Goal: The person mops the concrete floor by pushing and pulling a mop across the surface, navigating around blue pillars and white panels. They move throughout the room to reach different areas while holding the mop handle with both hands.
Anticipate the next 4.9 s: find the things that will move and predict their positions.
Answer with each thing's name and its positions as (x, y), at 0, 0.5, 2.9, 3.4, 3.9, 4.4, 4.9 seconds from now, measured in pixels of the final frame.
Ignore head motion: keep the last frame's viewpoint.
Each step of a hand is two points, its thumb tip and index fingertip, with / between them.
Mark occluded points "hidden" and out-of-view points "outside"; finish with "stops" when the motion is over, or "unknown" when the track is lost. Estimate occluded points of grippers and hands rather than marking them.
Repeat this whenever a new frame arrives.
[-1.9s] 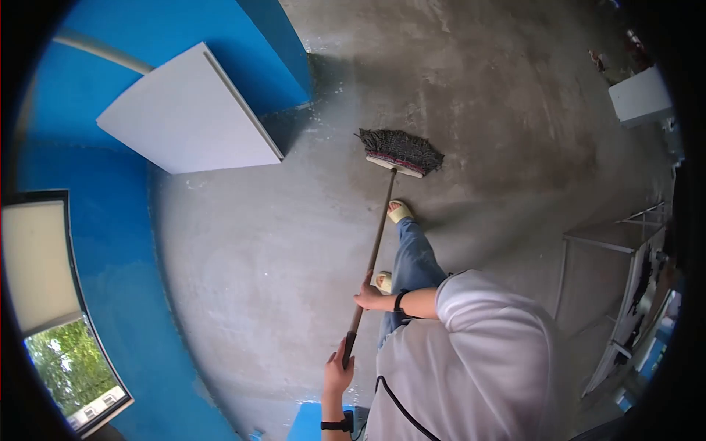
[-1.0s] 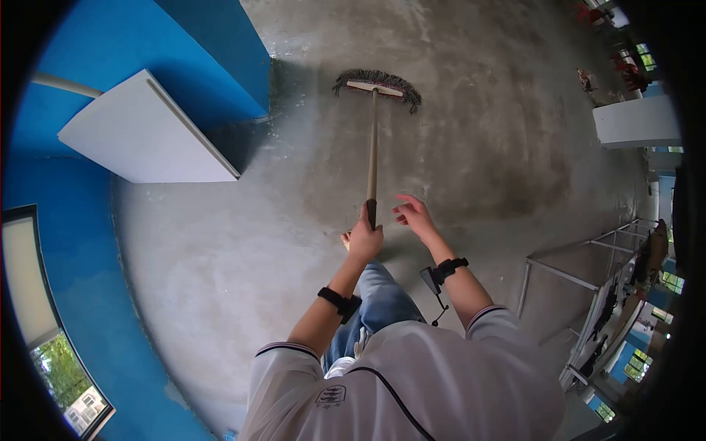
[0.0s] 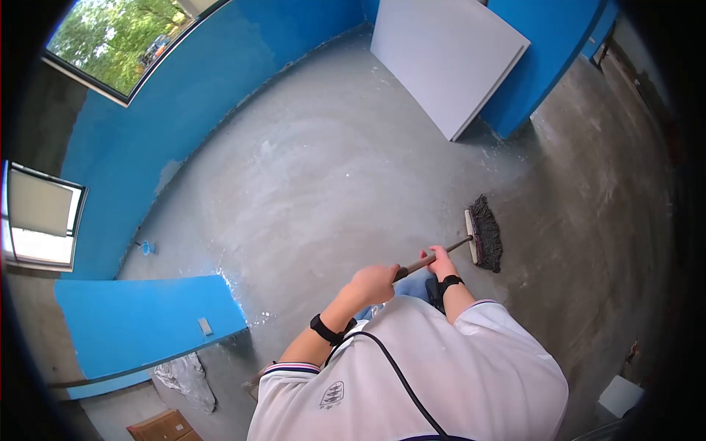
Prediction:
long-handled mop with gray string head: (472, 237) (453, 218) hidden (557, 332) (590, 351) (599, 376) (594, 411)
left hand: (386, 287)/(394, 274) (344, 257)/(349, 238) unknown
right hand: (431, 247)/(426, 252) (399, 246)/(398, 245) unknown

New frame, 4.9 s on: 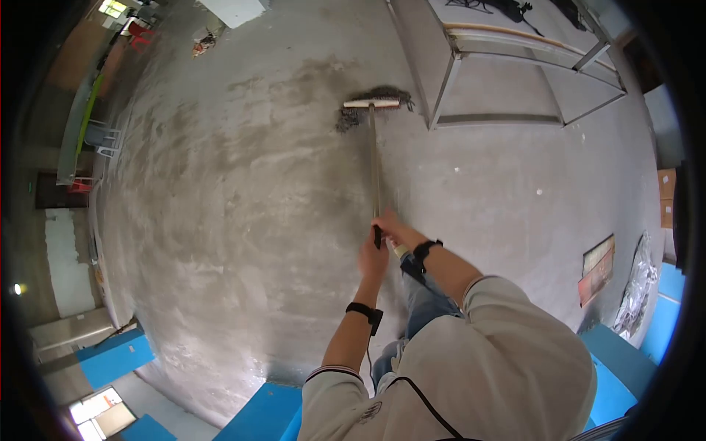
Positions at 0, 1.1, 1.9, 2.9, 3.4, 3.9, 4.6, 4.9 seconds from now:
long-handled mop with gray string head: (372, 105) (386, 232) (358, 93) (319, 3) outside outside (246, 69) (255, 64)
left hand: (385, 239)/(376, 226) (406, 410)/(395, 404) (390, 246)/(379, 239) (349, 51)/(349, 54) (340, 14)/(339, 16) (269, 55)/(269, 59) (247, 170)/(250, 173) (236, 173)/(242, 174)
right hand: (371, 221)/(379, 204) (395, 338)/(391, 323) (368, 224)/(375, 210) (338, 58)/(345, 56) (332, 19)/(344, 20) (273, 67)/(288, 71) (248, 168)/(272, 150) (239, 166)/(261, 150)

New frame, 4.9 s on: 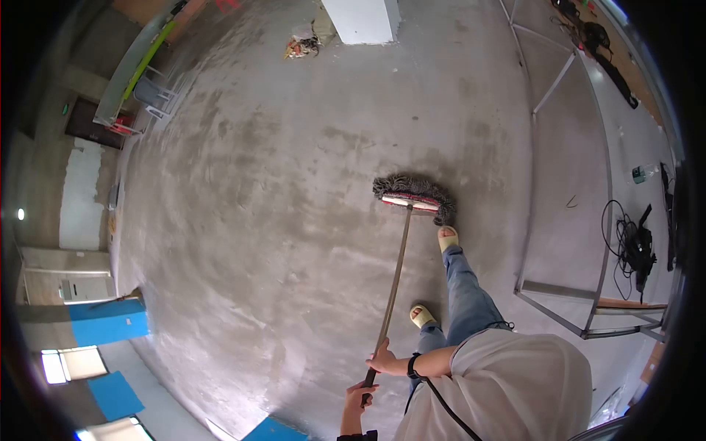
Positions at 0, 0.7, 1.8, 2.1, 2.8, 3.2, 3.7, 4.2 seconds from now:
long-handled mop with gray string head: (410, 204) (452, 57) (414, 167) (423, 152) (479, 52) (464, 31) (452, 8) outside
left hand: (373, 390)/(374, 383) (459, 146)/(456, 147) (335, 313)/(333, 307) (360, 314)/(353, 305) (444, 129)/(440, 130) (427, 86)/(423, 88) (441, 52)/(440, 53) (475, 36)/(473, 37)
right hand: (368, 364)/(390, 342) (439, 137)/(440, 123) (338, 285)/(351, 265) (357, 286)/(368, 264) (438, 125)/(433, 122) (416, 84)/(418, 84) (432, 54)/(433, 56) (464, 38)/(467, 39)

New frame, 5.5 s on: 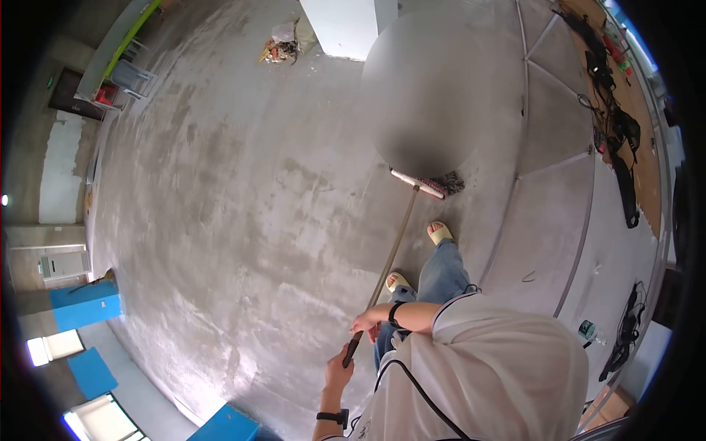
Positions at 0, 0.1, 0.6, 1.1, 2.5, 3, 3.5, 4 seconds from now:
long-handled mop with gray string head: (417, 185) (421, 183) (474, 96) (526, 91) (503, 214) (487, 198) (522, 139) (528, 81)
left hand: (352, 361)/(347, 343) (358, 358)/(354, 341) (432, 231)/(428, 211) (500, 191)/(494, 179) (446, 386)/(441, 371) (444, 373)/(439, 355) (503, 287)/(492, 269) (543, 173)/(529, 157)
right hand: (351, 332)/(356, 336) (359, 330)/(363, 334) (433, 205)/(426, 208) (523, 204)/(518, 203) (451, 319)/(465, 302) (449, 326)/(461, 308) (491, 233)/(500, 219) (510, 143)/(512, 135)

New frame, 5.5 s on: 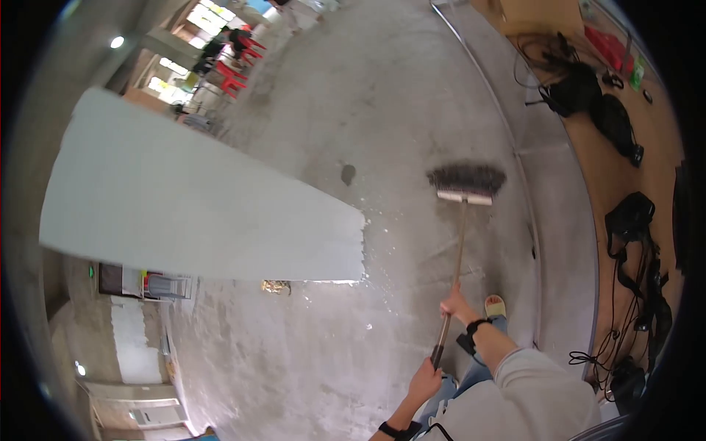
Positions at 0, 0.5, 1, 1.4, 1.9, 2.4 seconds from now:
long-handled mop with gray string head: (464, 197) (437, 203) (409, 210) (386, 215) (390, 157) (376, 104)

